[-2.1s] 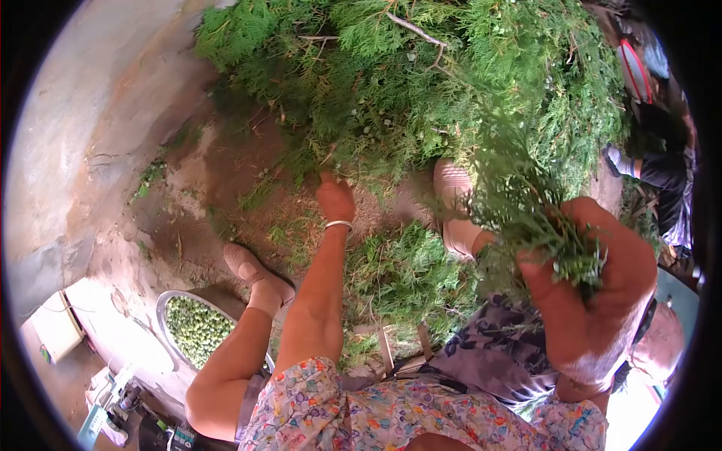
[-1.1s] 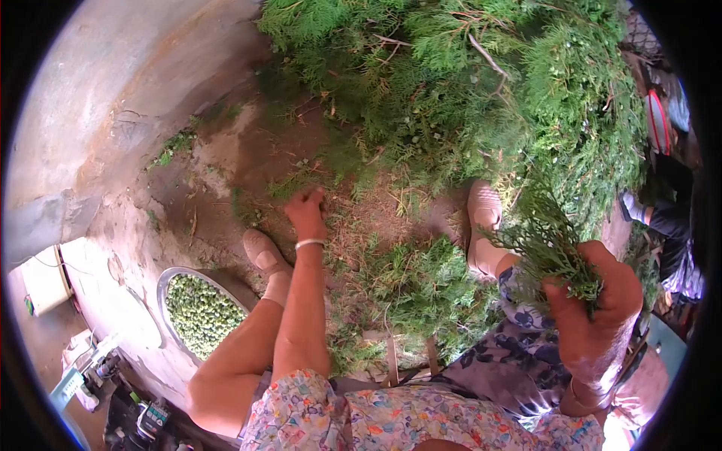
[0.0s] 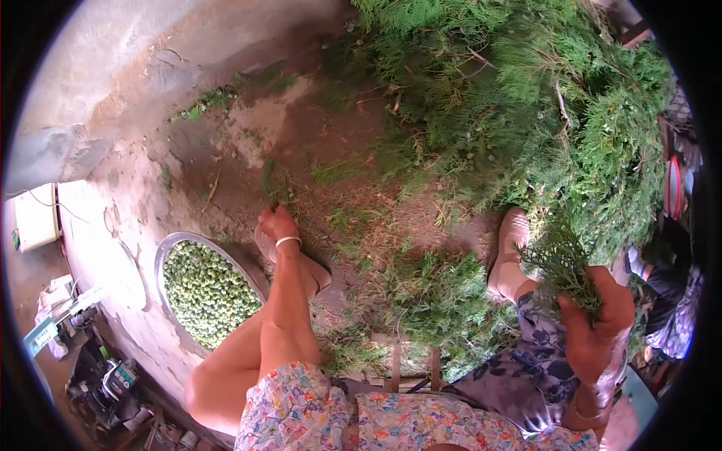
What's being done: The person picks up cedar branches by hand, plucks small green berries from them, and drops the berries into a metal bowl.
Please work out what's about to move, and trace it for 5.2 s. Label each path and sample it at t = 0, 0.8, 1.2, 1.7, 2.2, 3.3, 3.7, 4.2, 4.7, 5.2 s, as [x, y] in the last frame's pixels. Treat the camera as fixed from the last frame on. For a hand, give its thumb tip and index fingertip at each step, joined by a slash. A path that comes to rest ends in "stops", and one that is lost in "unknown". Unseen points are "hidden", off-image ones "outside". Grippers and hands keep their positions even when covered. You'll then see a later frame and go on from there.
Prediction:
small bunch of cedar sprigs: [561, 262] [543, 258] [549, 272] [598, 306] [589, 342] [596, 371] [610, 344] [540, 310] [494, 342] [590, 332]
handful of green cedar berries: hidden hidden [317, 204] [366, 245] [521, 372] [494, 347] [492, 326] [482, 305] [488, 307] [494, 308]
left hand: [283, 206]/[275, 204] [294, 189]/[286, 186] [318, 189]/[313, 179] [557, 354]/[574, 310] [543, 363]/[554, 320] [497, 335]/[526, 298] [465, 296]/[520, 284] [464, 276]/[516, 272] [482, 281]/[528, 277] [481, 286]/[511, 276]
right hand: [563, 298]/[577, 278] [549, 291]/[561, 272] [542, 303]/[551, 283] [585, 340]/[571, 303] [627, 339]/[608, 304] [621, 356]/[613, 332] [562, 384]/[570, 357] [533, 349]/[561, 338] [513, 361]/[516, 361] [554, 359]/[553, 351]

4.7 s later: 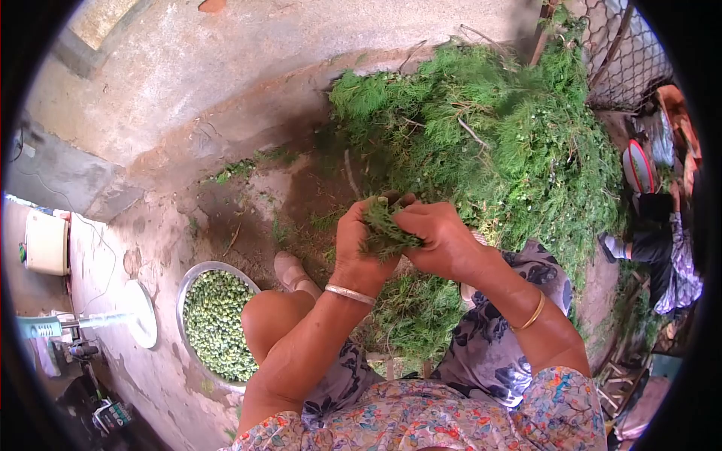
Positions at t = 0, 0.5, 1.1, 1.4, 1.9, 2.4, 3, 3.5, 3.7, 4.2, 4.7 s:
small bunch of cedar sprigs: [390, 228] [417, 189] [432, 192] [441, 208] [433, 231] [470, 306] [563, 312] [571, 365] hidden hidden hidden
handful of green cedar berries: [383, 213] [390, 217] [393, 232] [394, 234] [221, 286] hidden hidden hidden hidden hidden hidden
left hand: [373, 198]/[395, 193] [375, 202]/[390, 197] [391, 212]/[401, 206] [396, 217]/[401, 209] [184, 260]/[214, 262] [190, 368]/[196, 361] [271, 369]/[274, 369] [307, 346]/[311, 346] [295, 344]/[300, 344] [236, 282]/[240, 283] [378, 204]/[372, 182]
right hand: [409, 241]/[401, 230] [406, 207]/[401, 202] [417, 193]/[414, 187] [433, 186]/[431, 186] [433, 233]/[431, 227] [471, 303]/[470, 295] [603, 286]/[605, 272] [571, 385]/[578, 380] [544, 428]/[552, 420] [594, 309]/[598, 299] [475, 267]/[482, 255]

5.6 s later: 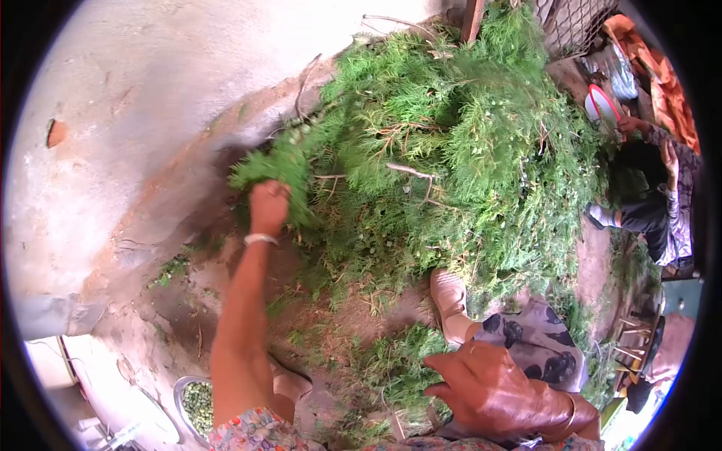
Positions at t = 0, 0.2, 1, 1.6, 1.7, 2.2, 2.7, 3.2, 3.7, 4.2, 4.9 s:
long cedar branch with berries: [316, 133] [364, 156] [425, 255] [434, 342] [429, 303] [438, 284] [519, 303] [456, 279] [386, 163] stops
cedar branch with forked bare stem: hidden hidden hidden hidden hidden hidden hidden hidden [514, 262] [478, 226] outside
left hand: [287, 187]/[282, 199] [339, 246]/[334, 258] [297, 372]/[299, 368] outside outside outside [390, 440]/[375, 405] [423, 293]/[413, 259] [279, 221]/[271, 217] [455, 229]/[441, 218] [326, 290]/[315, 276]
right hand: [435, 393]/[436, 365] [433, 390]/[438, 373] [449, 358]/[460, 347] [442, 358]/[454, 343] [432, 359]/[445, 344] [416, 302]/[412, 310] [513, 350]/[507, 346] [467, 309]/[446, 319] [424, 414]/[426, 392] [446, 392]/[450, 357] [415, 367]/[444, 328]

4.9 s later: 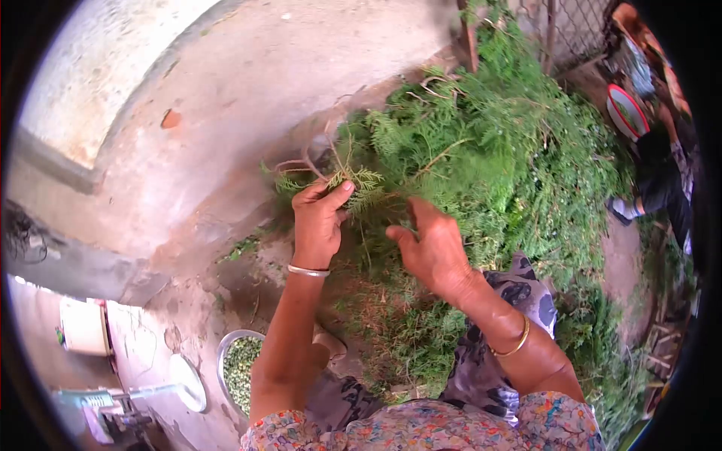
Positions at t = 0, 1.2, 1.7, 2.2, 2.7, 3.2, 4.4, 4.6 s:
cedar branch with forked bare stem: [361, 186] [261, 251] [217, 280] [262, 270] [283, 258] [313, 233] [311, 274] [314, 259]
left hand: [349, 184]/[345, 179] [258, 254]/[264, 248] [298, 281]/[304, 265] [349, 282]/[356, 278] [353, 276]/[359, 283] [347, 272]/[350, 274] [247, 263]/[260, 267] [246, 261]/[255, 266]
right hand: [393, 233]/[411, 212] [358, 208]/[369, 228] [333, 233]/[356, 247] [328, 271]/[334, 263] [339, 259]/[340, 251] [342, 246]/[348, 246] [420, 169]/[404, 221] [427, 164]/[410, 206]

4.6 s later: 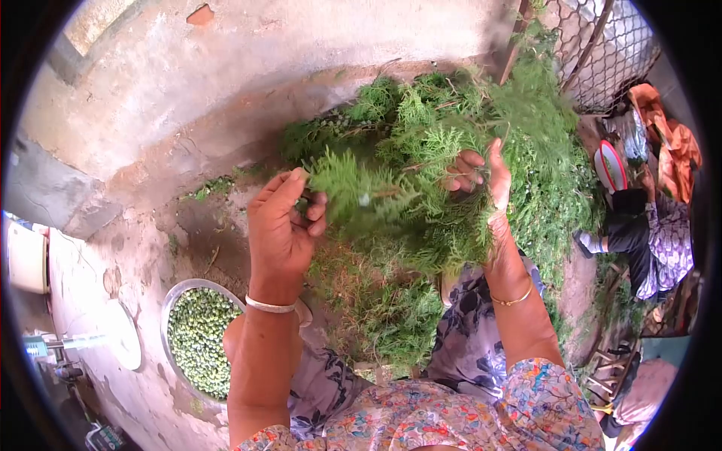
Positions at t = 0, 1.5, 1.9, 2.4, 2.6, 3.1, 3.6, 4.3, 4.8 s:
cedar branch with forked bare stem: [423, 180] [454, 175] [446, 177] [438, 198] [443, 197] [455, 172] [432, 175] [432, 193] [457, 172]
handful of green cedar berries: [303, 204] [340, 227] hidden hidden hidden [395, 274] [369, 232] [372, 239] [375, 246]
left hand: [298, 173]/[306, 182] [343, 203]/[345, 201] [390, 210]/[386, 202] [427, 248]/[425, 244] [429, 256]/[424, 251] [400, 256]/[407, 256] [390, 228]/[387, 221] [406, 237]/[398, 240] [379, 224]/[384, 228]
right hand: [506, 137]/[482, 166] [525, 141]/[508, 155] [509, 143]/[493, 161] [491, 150]/[479, 173] [498, 148]/[486, 168] [512, 145]/[503, 159] [495, 143]/[484, 161] [494, 143]/[481, 160] [518, 142]/[507, 156]

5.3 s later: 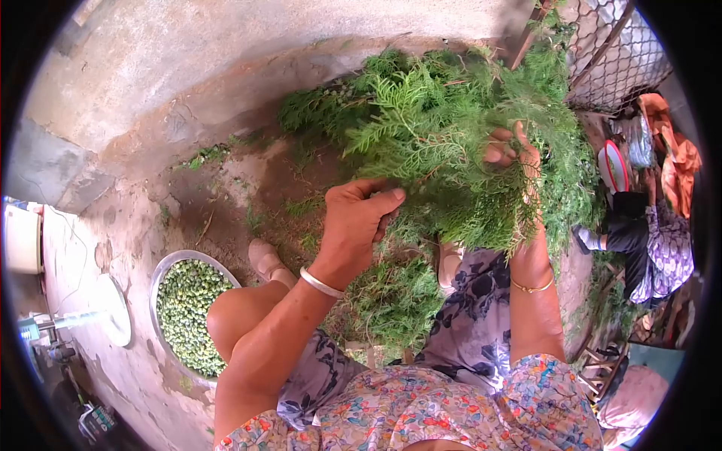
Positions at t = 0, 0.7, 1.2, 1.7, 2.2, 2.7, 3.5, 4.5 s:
cedar branch with forked bare stem: [446, 156] [465, 148] [455, 141] [444, 151] [476, 143] [454, 156] [447, 165] [455, 178]
handful of green cedar berries: hidden hidden [410, 252] [405, 251] [400, 251] [373, 224] hidden [414, 263]
left hand: [403, 193]/[400, 191] [418, 224]/[414, 226] [427, 229]/[426, 229] [432, 203]/[424, 207] [423, 226]/[423, 229] [382, 191]/[384, 199] [418, 224]/[400, 188] [429, 237]/[428, 251]
right hand: [522, 119]/[510, 136] [533, 124]/[522, 136] [537, 123]/[524, 132] [524, 120]/[512, 133] [548, 127]/[536, 140] [535, 116]/[522, 132] [522, 119]/[507, 135] [523, 125]/[506, 122]

